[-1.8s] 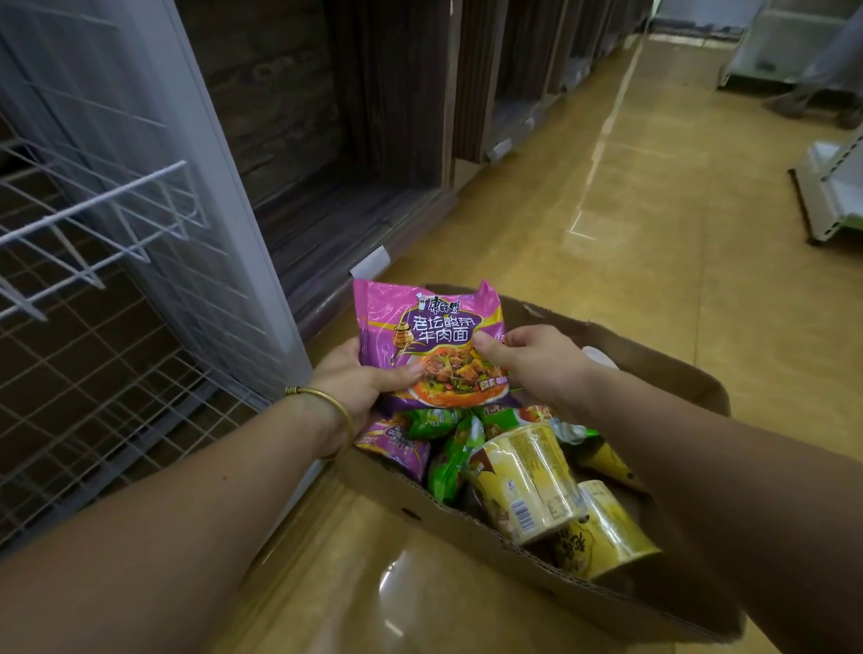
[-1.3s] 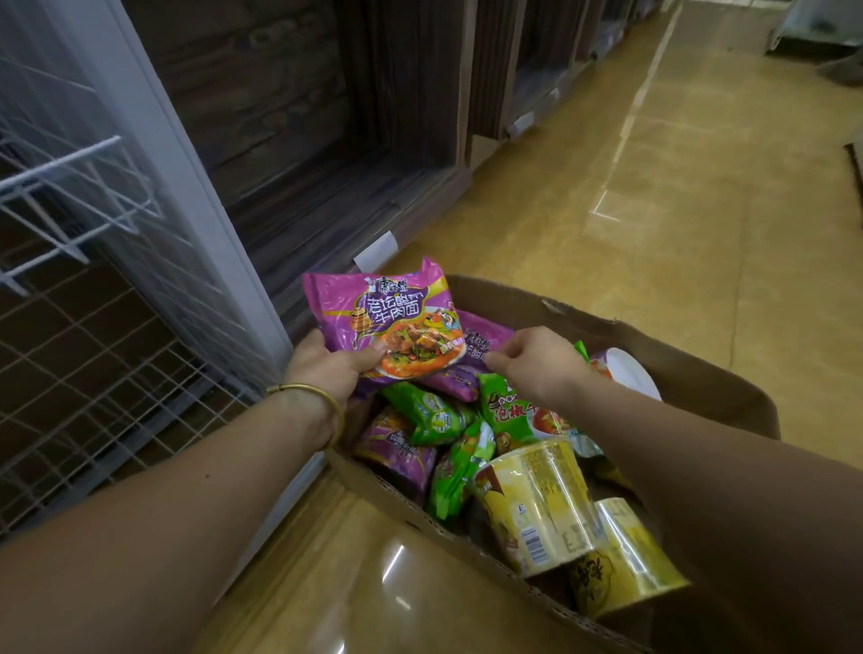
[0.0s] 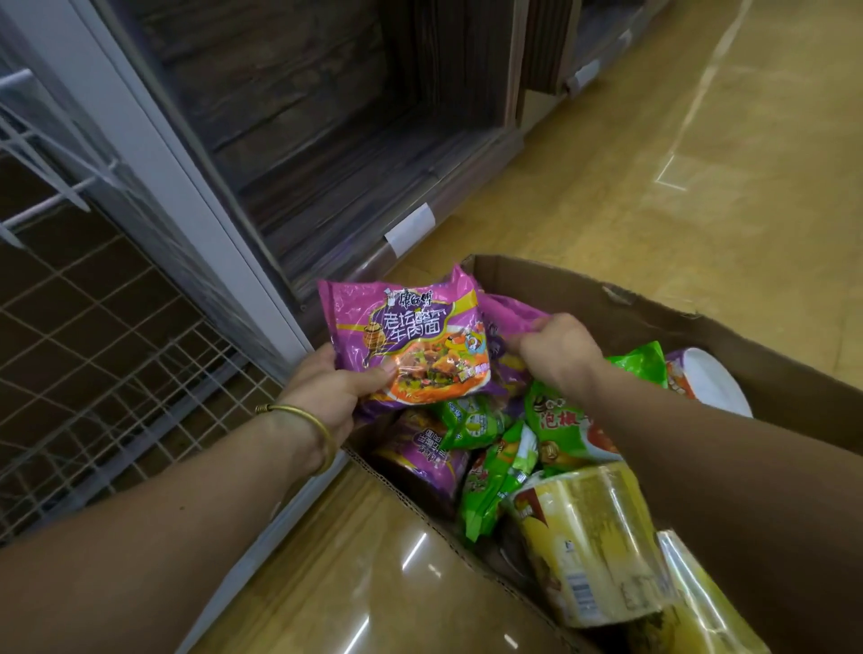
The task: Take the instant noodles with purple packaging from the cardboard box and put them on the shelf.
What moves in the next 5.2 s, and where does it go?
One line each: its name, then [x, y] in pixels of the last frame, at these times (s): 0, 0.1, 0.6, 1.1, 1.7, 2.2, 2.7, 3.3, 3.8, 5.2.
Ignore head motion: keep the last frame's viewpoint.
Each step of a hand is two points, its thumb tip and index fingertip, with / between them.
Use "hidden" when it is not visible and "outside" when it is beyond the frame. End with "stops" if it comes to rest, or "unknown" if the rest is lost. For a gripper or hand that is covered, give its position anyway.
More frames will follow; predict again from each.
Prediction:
purple instant noodle packet: [409, 340] [407, 345] [419, 375] [418, 377] [426, 370] [437, 355] [475, 251] hidden hidden hidden
purple instant noodle packet: [506, 344] [508, 337] [574, 390] [561, 383] [613, 374] [692, 383] outside hidden hidden hidden
left hand: [400, 371]/[390, 345] [399, 377]/[388, 351] [413, 406]/[397, 378] [409, 407]/[393, 382] [412, 398]/[401, 374] [406, 393]/[408, 365] [412, 306]/[411, 258] unknown
right hand: [509, 334]/[517, 354] [520, 321]/[520, 330] [620, 331]/[612, 359] [556, 398]/[580, 396] [651, 375]/[646, 377] [771, 395]/[734, 389] outside unknown

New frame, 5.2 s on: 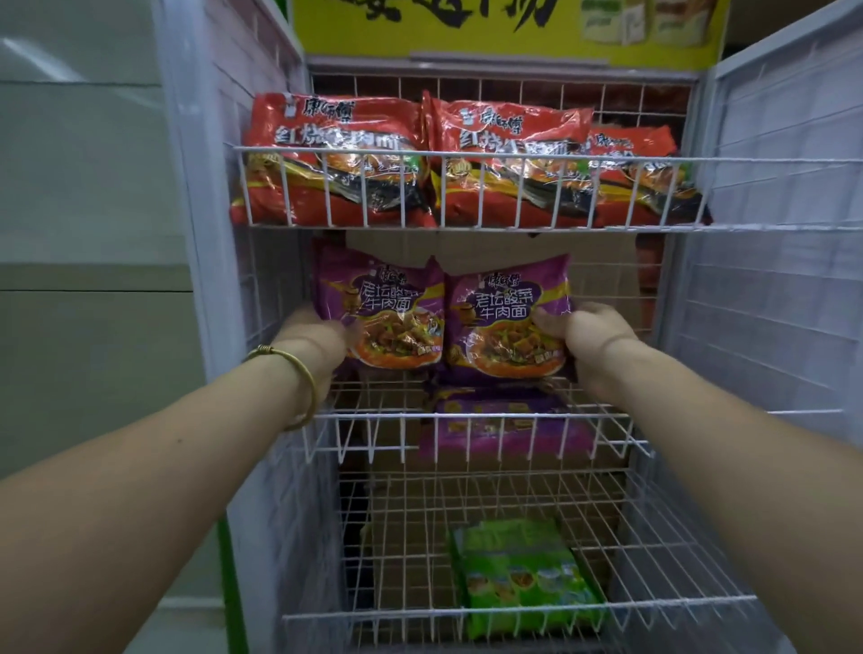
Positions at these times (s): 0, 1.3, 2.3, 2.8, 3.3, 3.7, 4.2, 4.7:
purple instant noodle packet: [382, 313] [365, 317] [376, 310] [381, 322] [370, 332] stops
purple instant noodle packet: [507, 322] [449, 309] [483, 298] [476, 311] [467, 316] [465, 323] stops
left hand: [373, 324]/[347, 325] [344, 331]/[339, 316] [361, 325]/[355, 315] [361, 334]/[361, 326] [352, 347]/[339, 350] [351, 343]/[336, 338] [343, 343]/[340, 340] [380, 368]/[387, 343]
right hand: [521, 309]/[533, 306] [500, 309]/[504, 307] [516, 298]/[517, 292] [505, 317]/[501, 313] [488, 331]/[492, 336] [490, 337]/[502, 340] [480, 357]/[504, 345] [485, 353]/[517, 341]

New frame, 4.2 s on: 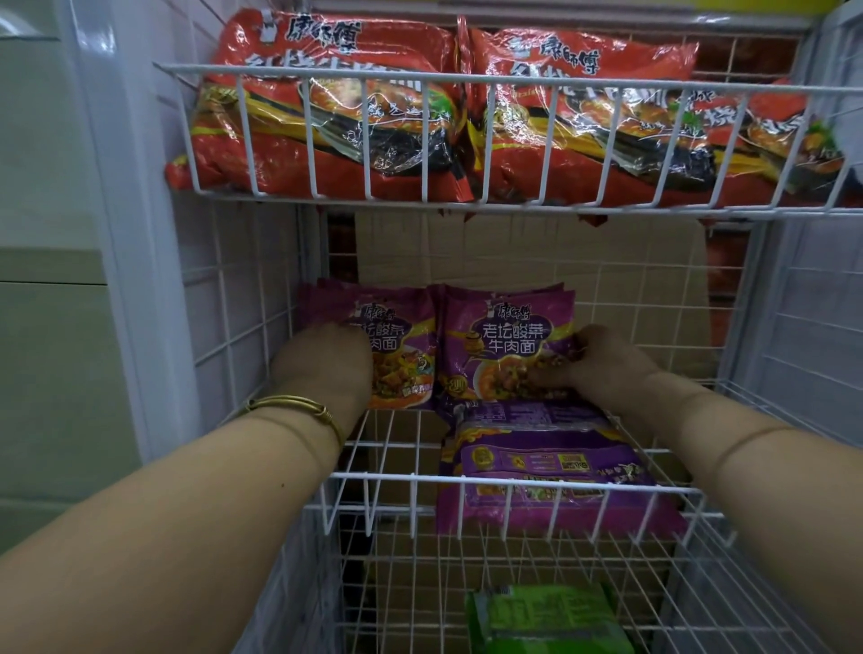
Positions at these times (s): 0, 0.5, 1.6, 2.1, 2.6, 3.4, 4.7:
purple instant noodle packet: [550, 468] [550, 468] [550, 468] [550, 468] [548, 454] [541, 395] [519, 376]
left hand: [342, 357]/[341, 351] [388, 388]/[399, 357] [432, 399]/[453, 364] [435, 438]/[488, 392] [453, 450]/[488, 404] [473, 368]/[466, 381] [467, 376]/[440, 378]
right hand: [515, 379]/[543, 363] [520, 374]/[562, 360] [531, 366]/[538, 373] [639, 414]/[580, 392] [612, 463]/[562, 392] [615, 421]/[580, 376] [562, 393]/[556, 383]

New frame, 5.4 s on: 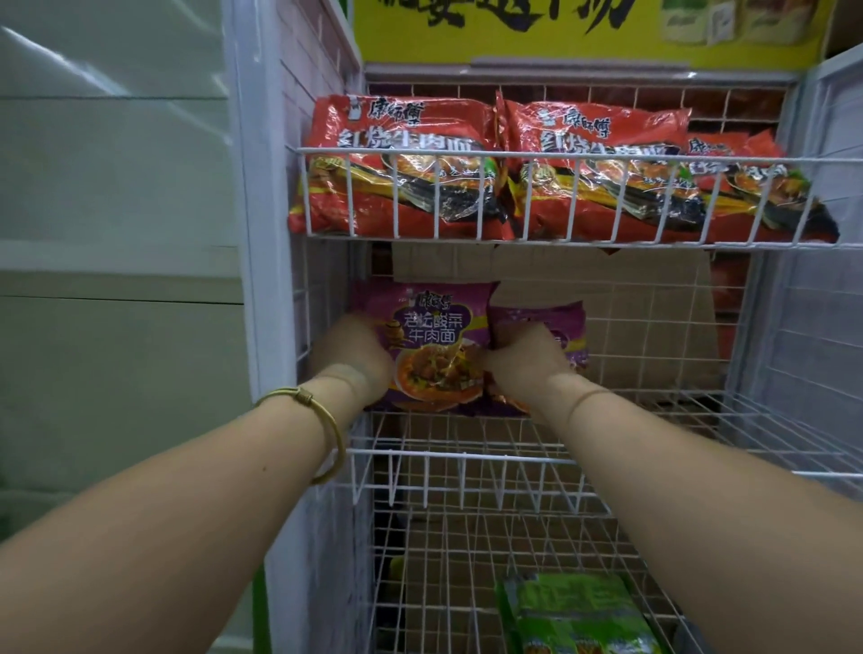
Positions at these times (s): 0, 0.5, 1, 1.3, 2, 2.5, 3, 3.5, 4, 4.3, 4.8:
purple instant noodle packet: [431, 347] [411, 364] [411, 369] [411, 369] [456, 378] stops
left hand: [389, 346]/[386, 347] [387, 378]/[388, 380] [379, 389]/[381, 386] [394, 375]/[394, 377] [853, 408]/[856, 420] outside outside outside outside outside outside
right hand: [468, 347]/[480, 364] [452, 376]/[468, 377] [453, 388]/[468, 390] [455, 374]/[481, 392] [843, 426]/outside outside outside outside outside outside outside

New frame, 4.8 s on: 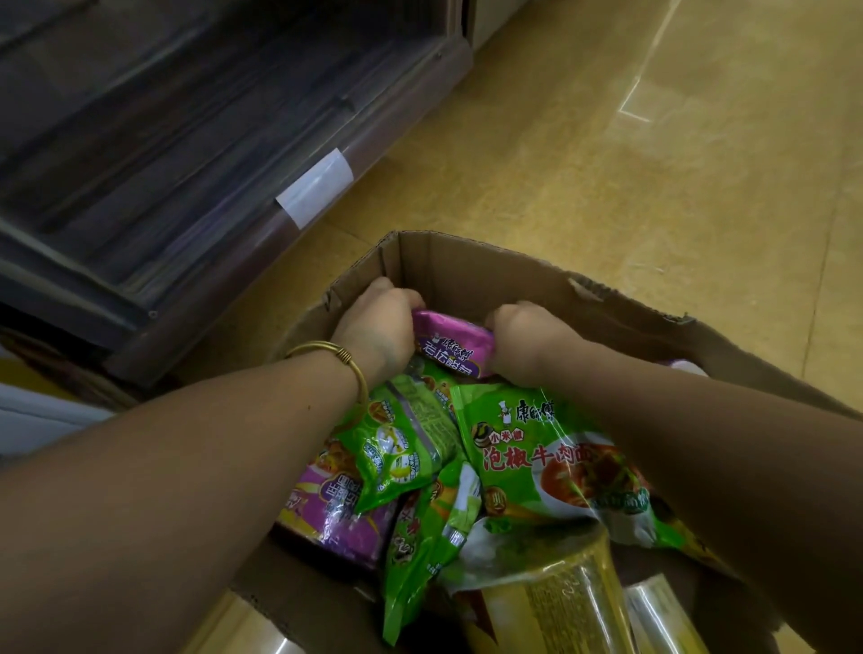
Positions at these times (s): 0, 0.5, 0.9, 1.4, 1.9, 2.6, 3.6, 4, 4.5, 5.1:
purple instant noodle packet: [452, 345] [466, 318] [493, 292] [546, 275] [528, 293] [402, 456] hidden hidden hidden hidden
left hand: [401, 324]/[422, 304] [420, 287]/[422, 295] [421, 223]/[426, 236] [504, 314]/[477, 267] [460, 334]/[448, 288] outside/[238, 432] unknown
right hand: [482, 357]/[488, 345] [517, 301]/[506, 303] [539, 302]/[525, 267] [585, 273]/[567, 273] [622, 215]/[573, 292] [521, 539]/[491, 402] unknown

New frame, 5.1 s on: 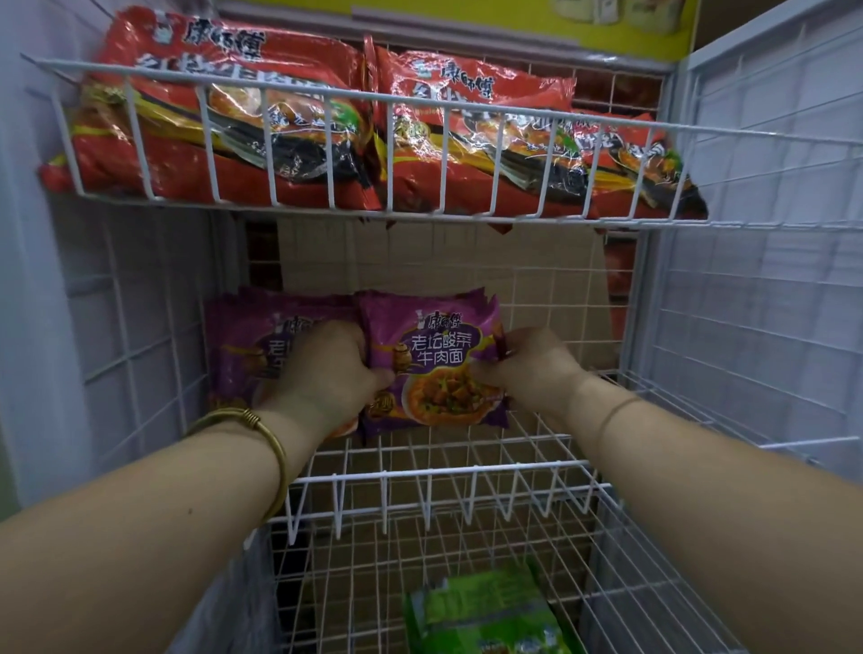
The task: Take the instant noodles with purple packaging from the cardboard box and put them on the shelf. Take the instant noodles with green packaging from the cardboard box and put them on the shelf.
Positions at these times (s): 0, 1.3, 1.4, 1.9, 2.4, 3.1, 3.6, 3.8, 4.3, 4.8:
purple instant noodle packet: [434, 361] [432, 370] [432, 369] [446, 382] [446, 382] hidden hidden hidden hidden hidden
left hand: [395, 374]/[368, 371] [400, 364]/[364, 384] [404, 359]/[364, 383] [473, 360]/[441, 388] [787, 500]/[790, 491] outside outside outside outside outside
right hand: [464, 367]/[476, 360] [459, 365]/[511, 387] [462, 362]/[525, 374] [541, 374]/[554, 380] [782, 490]/[785, 500] outside outside outside outside outside

